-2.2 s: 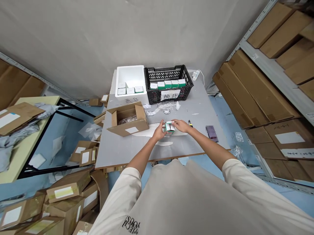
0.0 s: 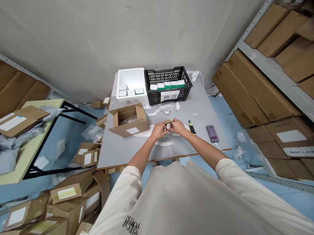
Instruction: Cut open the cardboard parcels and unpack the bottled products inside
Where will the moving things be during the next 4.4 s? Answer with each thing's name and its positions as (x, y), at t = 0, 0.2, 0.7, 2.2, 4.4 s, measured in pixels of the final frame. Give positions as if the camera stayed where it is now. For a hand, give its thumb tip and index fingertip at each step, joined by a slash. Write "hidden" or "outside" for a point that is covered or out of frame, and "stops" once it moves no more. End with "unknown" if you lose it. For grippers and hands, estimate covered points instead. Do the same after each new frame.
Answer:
pink bottle: (168, 126) (168, 126) (167, 126) (183, 124) (178, 116)
left hand: (168, 132)/(166, 129) (168, 133)/(165, 130) (168, 133)/(165, 125) (168, 132)/(166, 120) (179, 123)/(174, 116)
right hand: (169, 130)/(171, 128) (168, 130)/(171, 128) (168, 131)/(169, 127) (183, 123)/(186, 120) (179, 107)/(180, 104)

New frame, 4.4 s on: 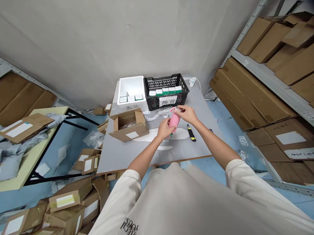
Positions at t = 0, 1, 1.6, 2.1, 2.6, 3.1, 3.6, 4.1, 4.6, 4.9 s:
pink bottle: (175, 119) (167, 117) (166, 116) (167, 116) (165, 116) (164, 113) (165, 116) (164, 116) (166, 121) (168, 122)
left hand: (176, 127)/(171, 119) (166, 120)/(163, 114) (167, 121)/(164, 114) (168, 121)/(163, 114) (166, 120)/(163, 113) (165, 118)/(160, 112) (163, 117)/(163, 115) (166, 122)/(161, 114) (168, 128)/(164, 117) (169, 130)/(166, 118)
right hand: (175, 111)/(176, 108) (170, 118)/(171, 115) (169, 119)/(171, 114) (169, 119)/(169, 114) (169, 118)/(170, 113) (168, 119)/(168, 111) (168, 116)/(168, 113) (169, 122)/(169, 112) (166, 120)/(166, 109) (166, 120)/(166, 108)

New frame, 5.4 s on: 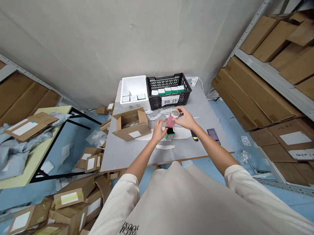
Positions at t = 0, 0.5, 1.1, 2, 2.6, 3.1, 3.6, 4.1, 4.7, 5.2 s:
pink bottle: (172, 119) (169, 122) (172, 126) (169, 130) hidden hidden hidden hidden hidden hidden
left hand: (167, 129)/(167, 121) (164, 133)/(166, 130) (164, 133)/(164, 131) (165, 133)/(165, 130) (167, 131)/(165, 126) (164, 130)/(167, 128) (169, 132)/(170, 129) (169, 132)/(170, 130) (168, 136)/(170, 131) (165, 137)/(168, 132)
right hand: (174, 120)/(174, 109) (172, 123)/(174, 113) (175, 126)/(172, 115) (169, 132)/(171, 127) (175, 130)/(175, 125) (177, 129)/(175, 127) (176, 131)/(174, 128) (176, 132)/(173, 131) (174, 135)/(173, 132) (170, 135)/(170, 132)

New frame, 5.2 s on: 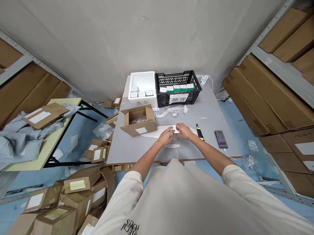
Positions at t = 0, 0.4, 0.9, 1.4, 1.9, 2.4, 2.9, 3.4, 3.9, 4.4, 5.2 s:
small green and white product box: (175, 131) (165, 107) (141, 89) (138, 85) (141, 89) stops
open cardboard box with bubble wrap: (139, 121) (139, 121) (139, 121) (139, 121) (139, 121) (139, 121) (141, 121) (143, 121) (145, 122) (136, 124) (103, 144)
left hand: (172, 136)/(176, 131) (160, 117)/(164, 110) (140, 100)/(140, 90) (138, 94)/(138, 86) (140, 99)/(141, 95) (139, 99)/(140, 96) (130, 106)/(131, 101) (129, 128)/(127, 126) (130, 128)/(125, 125) (116, 138)/(113, 135) (67, 172)/(61, 168)
right hand: (177, 134)/(178, 131) (165, 112)/(166, 109) (143, 93)/(141, 88) (140, 87)/(137, 84) (140, 90)/(140, 86) (140, 93)/(140, 90) (147, 104)/(146, 99) (149, 117)/(150, 121) (154, 125)/(153, 122) (145, 127)/(143, 123) (95, 147)/(94, 142)

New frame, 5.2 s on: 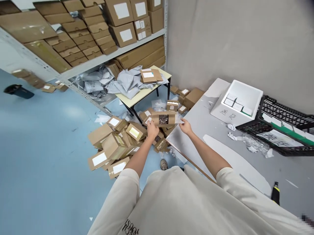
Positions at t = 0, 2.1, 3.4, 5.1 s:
open cardboard box with bubble wrap: (164, 119) (162, 126) stops
plain-topped taped cardboard parcel: (114, 146) (119, 144) (190, 130) (212, 139)
left hand: (156, 127)/(154, 121) (109, 158)/(106, 154) (183, 148)/(184, 138) (132, 143)/(132, 139)
right hand: (180, 124)/(180, 119) (112, 149)/(113, 146) (196, 147)/(196, 142) (140, 138)/(141, 135)

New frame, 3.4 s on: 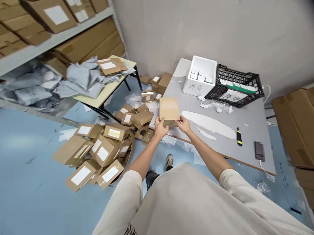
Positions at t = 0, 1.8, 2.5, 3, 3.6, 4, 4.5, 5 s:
plain-topped taped cardboard parcel: (169, 111) (189, 113) stops
cardboard parcel with yellow-taped white label: (116, 133) (116, 133) (115, 131) (115, 127) (126, 110) (158, 113) (176, 108) (177, 106)
left hand: (166, 126)/(164, 117) (114, 143)/(113, 138) (126, 135)/(123, 133) (124, 132)/(121, 130) (130, 125)/(130, 119) (154, 126)/(156, 120) (169, 122)/(172, 114) (164, 121)/(165, 114)
right hand: (176, 121)/(176, 117) (122, 135)/(121, 132) (123, 127)/(123, 127) (125, 125)/(124, 126) (139, 116)/(138, 114) (164, 124)/(165, 123) (179, 124)/(179, 117) (175, 120)/(176, 114)

